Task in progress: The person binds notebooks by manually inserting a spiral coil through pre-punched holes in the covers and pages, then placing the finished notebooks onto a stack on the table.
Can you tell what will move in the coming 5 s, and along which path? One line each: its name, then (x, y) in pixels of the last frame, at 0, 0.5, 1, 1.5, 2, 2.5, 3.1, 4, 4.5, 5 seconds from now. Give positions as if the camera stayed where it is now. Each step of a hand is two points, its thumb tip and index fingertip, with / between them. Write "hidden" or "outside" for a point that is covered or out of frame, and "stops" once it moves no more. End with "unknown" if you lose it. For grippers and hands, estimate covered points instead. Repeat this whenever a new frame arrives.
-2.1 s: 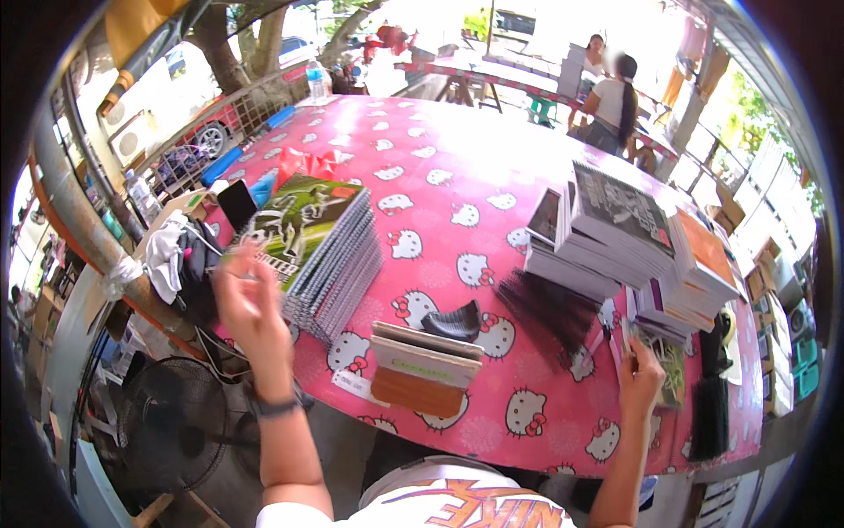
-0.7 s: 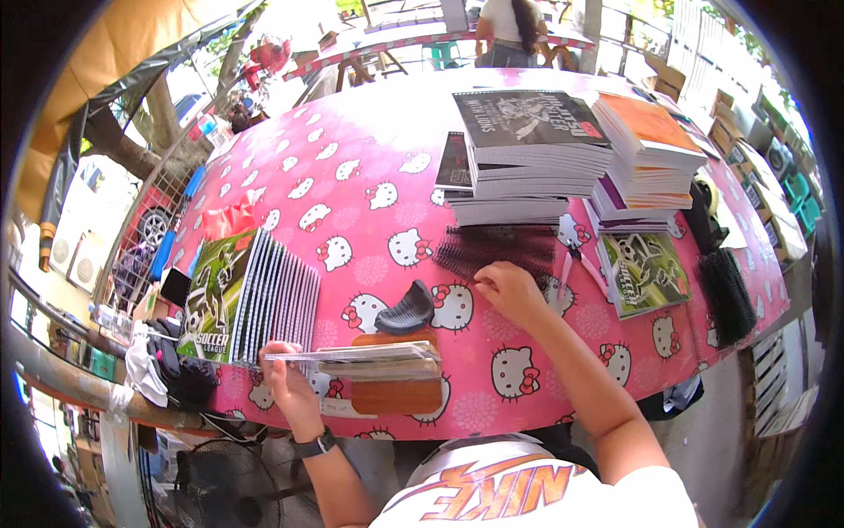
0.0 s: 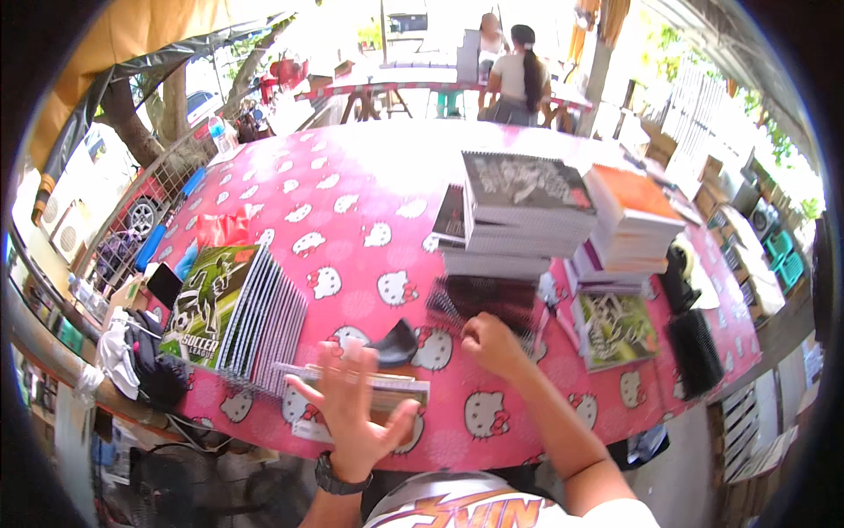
green soccer notebook: (351, 381) (343, 380) (333, 377) stops
black spiral coil: (477, 333) (491, 387) (472, 374) (468, 379) (460, 393) (460, 398) (467, 395) (479, 385) (477, 393) (483, 399)
curved black rubber pad: (393, 345) (393, 345) (393, 345) (393, 345) (393, 345) (393, 345) (448, 374) (425, 357) (417, 366) (425, 362)
left hand: (403, 395)/(358, 353) (432, 385)/(424, 373) (417, 390)/(416, 381) (414, 392)/(416, 386) (414, 395)/(414, 385) (427, 398)/(420, 385) (425, 394)/(418, 385) (425, 397)/(414, 381) (416, 387)/(407, 382) (415, 391)/(412, 381)
right hand: (469, 337)/(468, 328) (467, 365)/(453, 356) (455, 383)/(447, 369) (453, 389)/(442, 380) (446, 400)/(429, 385) (435, 345)/(437, 322) (448, 401)/(441, 363) (437, 361)/(422, 353) (445, 368)/(420, 362) (463, 360)/(428, 356)

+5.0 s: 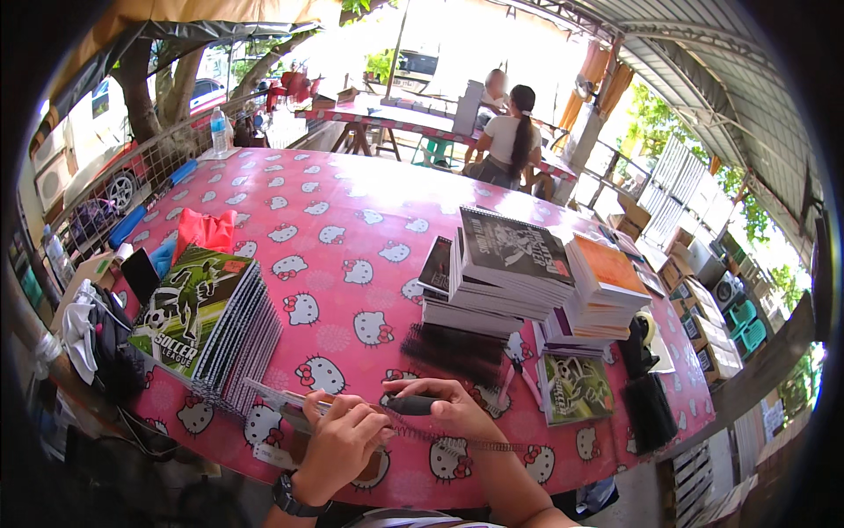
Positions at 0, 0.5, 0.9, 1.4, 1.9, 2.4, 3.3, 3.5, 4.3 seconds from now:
green soccer notebook: (310, 409) (322, 410) (321, 420) (307, 428) (332, 420) (346, 423) (341, 426) (342, 427) (366, 437)
black spiral coil: (455, 442) (427, 440) (415, 444) (403, 443) (404, 435) (413, 431) (392, 436) (382, 429) (395, 430)
curved black rubber pad: (411, 404) (397, 408) (396, 426) (364, 418) (388, 404) (381, 392) (372, 395) (375, 383) (373, 385)
left hand: (389, 430)/(386, 420) (363, 428)/(348, 402) (343, 424)/(322, 392) (346, 421)/(303, 369) (305, 393)/(278, 361) (320, 402)/(294, 370) (319, 400)/(300, 366) (320, 400)/(301, 365) (342, 405)/(340, 376)
right hand: (441, 404)/(403, 398) (407, 417)/(394, 400) (397, 426)/(373, 409) (371, 414)/(354, 398) (398, 396)/(378, 393) (400, 393)/(385, 392) (368, 388)/(355, 389) (368, 386)/(351, 386) (371, 403)/(370, 376)

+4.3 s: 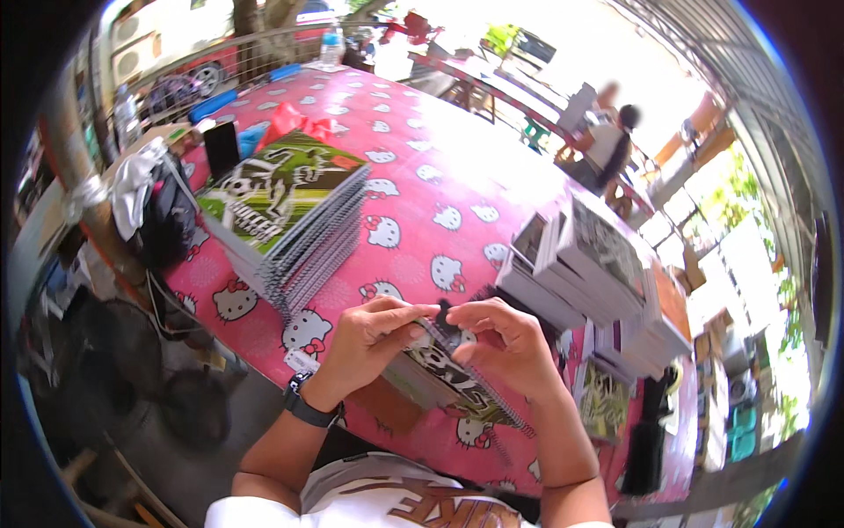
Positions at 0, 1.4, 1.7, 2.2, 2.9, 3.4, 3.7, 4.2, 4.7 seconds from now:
green soccer notebook: (451, 374) (282, 182) (287, 179) (294, 189) (321, 184) stops
green soccer notebook: (600, 403) (600, 403) (600, 403) (600, 403) (600, 403) (578, 378) (505, 309) (443, 343) (398, 349)
black spiral coil: (477, 376) (321, 201) (324, 204) (323, 218) (351, 207) stops
black spiral coil: hidden hidden hidden hidden (462, 443) (462, 443) (462, 443) (462, 443) (478, 422)
left hand: (420, 335)/(431, 306) (220, 180)/(220, 165) (208, 173)/(227, 171) (202, 184)/(227, 177) (140, 319)/(163, 303) (484, 413)/(487, 363) (426, 346)/(407, 303) (380, 313)/(382, 293) (338, 285)/(346, 269)
right hand: (455, 342)/(461, 316) (365, 150)/(369, 151) (368, 150)/(371, 155) (368, 148)/(355, 148) (566, 364)/(584, 363) (561, 406)/(575, 387) (489, 409)/(530, 370) (474, 401)/(483, 388) (466, 410)/(473, 400)

